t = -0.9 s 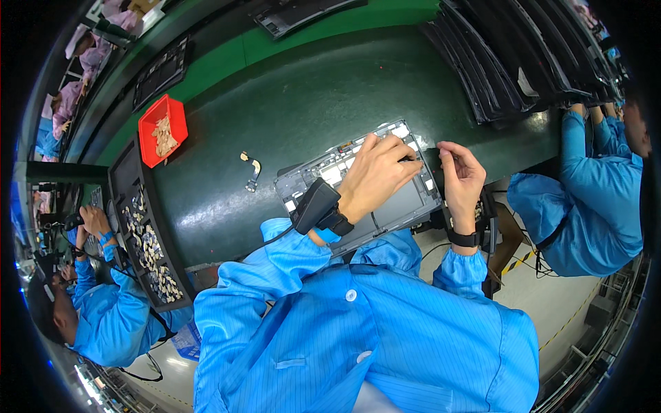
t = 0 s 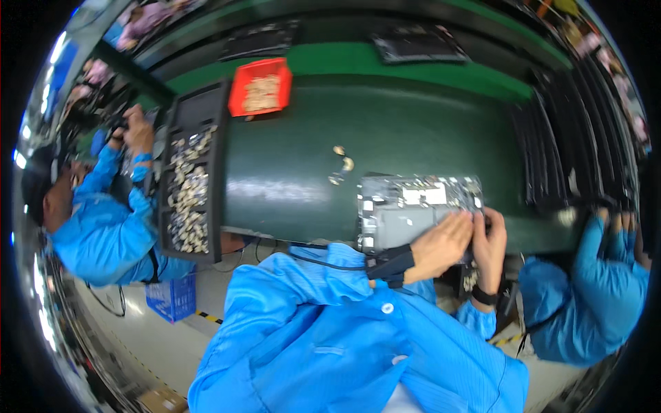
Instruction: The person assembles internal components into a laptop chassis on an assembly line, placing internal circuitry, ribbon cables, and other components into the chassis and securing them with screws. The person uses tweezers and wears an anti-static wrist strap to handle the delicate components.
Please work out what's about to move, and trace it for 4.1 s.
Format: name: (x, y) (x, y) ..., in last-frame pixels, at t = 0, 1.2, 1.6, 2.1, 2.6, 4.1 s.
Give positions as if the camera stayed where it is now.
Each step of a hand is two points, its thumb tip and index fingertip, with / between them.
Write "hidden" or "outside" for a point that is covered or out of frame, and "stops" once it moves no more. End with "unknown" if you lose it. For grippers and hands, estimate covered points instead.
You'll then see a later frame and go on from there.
laptop chassis with circuitry: (418, 214) (358, 39) (323, 32) (286, 43) stops
laptop chassis with circuitry: (258, 39) (258, 39) (258, 39) (258, 39) (238, 50) (476, 176)
small curved ribbon cable: (344, 166) (344, 166) (344, 166) (374, 111) hidden (400, 90)
left hand: (447, 255)/(469, 224) (342, 195)/(347, 177) (335, 187)/(333, 174) (375, 127)/(376, 120) (397, 127)/(401, 111) (388, 100)/(386, 80)
right hand: (479, 216)/(481, 213) (403, 29)/(412, 26) (356, 25)/(368, 23) (314, 22)/(327, 16) (248, 43)/(268, 22) (502, 182)/(502, 179)

